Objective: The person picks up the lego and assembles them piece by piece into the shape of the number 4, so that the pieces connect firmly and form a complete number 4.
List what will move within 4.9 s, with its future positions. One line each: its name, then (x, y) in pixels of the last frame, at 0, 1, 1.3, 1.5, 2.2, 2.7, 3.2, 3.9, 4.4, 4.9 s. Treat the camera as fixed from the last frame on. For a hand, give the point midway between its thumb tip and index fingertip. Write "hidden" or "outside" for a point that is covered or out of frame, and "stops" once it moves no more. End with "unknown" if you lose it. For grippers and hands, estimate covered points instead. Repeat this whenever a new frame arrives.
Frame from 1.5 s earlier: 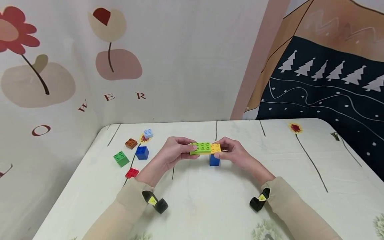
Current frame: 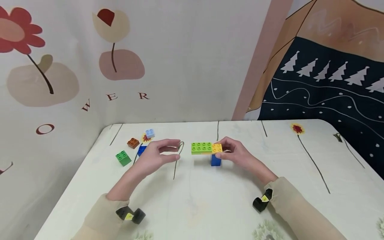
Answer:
red lego brick: (134, 173) (134, 173) (134, 173) (134, 173) (136, 173) (136, 175) (137, 175) (149, 169) (164, 158) (190, 146)
left hand: (174, 150) (128, 164) (121, 170) (121, 170) (130, 174) (131, 176) (131, 176) (145, 169) (158, 159) (185, 147)

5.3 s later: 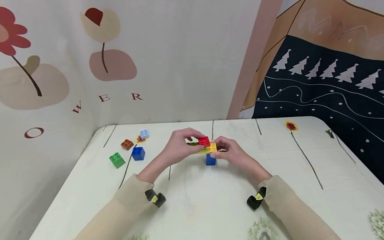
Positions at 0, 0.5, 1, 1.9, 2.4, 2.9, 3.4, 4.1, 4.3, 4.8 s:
red lego brick: (204, 142) (210, 144) stops
left hand: (200, 143) (206, 146) (207, 148) (207, 148) (208, 149) (206, 147) (164, 140) (134, 145) stops

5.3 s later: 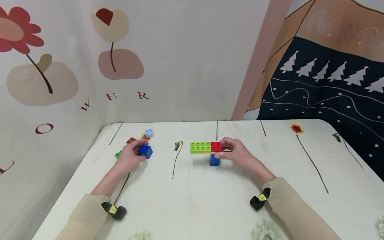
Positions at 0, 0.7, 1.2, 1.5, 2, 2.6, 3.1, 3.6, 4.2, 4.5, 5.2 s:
blue lego brick: (146, 151) (149, 151) (162, 145) (171, 141) (194, 137) (212, 138) (215, 141) stops
left hand: (140, 149) (144, 150) (156, 144) (165, 140) (190, 136) (209, 138) (212, 140) (212, 141) (213, 141) (213, 141) (183, 138)

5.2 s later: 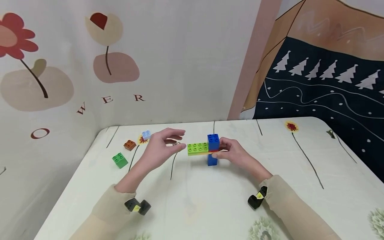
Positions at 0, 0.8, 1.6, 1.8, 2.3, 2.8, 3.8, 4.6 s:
green square lego brick: (120, 160) (120, 160) (120, 160) (120, 160) (120, 159) (122, 160) (151, 154) (183, 143)
left hand: (180, 139) (120, 143) (108, 150) (111, 152) (113, 158) (116, 159) (146, 152) (178, 143)

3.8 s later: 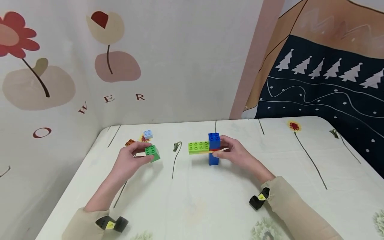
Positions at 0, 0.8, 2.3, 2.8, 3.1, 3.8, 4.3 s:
green square lego brick: (152, 153) (185, 143) (193, 143) stops
left hand: (147, 151) (180, 143) (187, 143) stops

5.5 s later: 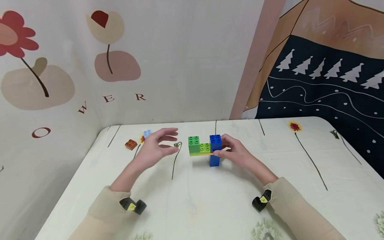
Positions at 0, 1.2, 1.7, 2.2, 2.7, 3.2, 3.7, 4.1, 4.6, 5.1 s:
brown lego brick: (131, 145) (131, 145) (131, 145) (130, 143) (128, 143) (142, 143) (159, 135) (171, 129) (189, 125) (207, 132)
left hand: (172, 139) (119, 134) (123, 142) (125, 144) (123, 144) (135, 144) (153, 135) (165, 129) (183, 126) (201, 132)

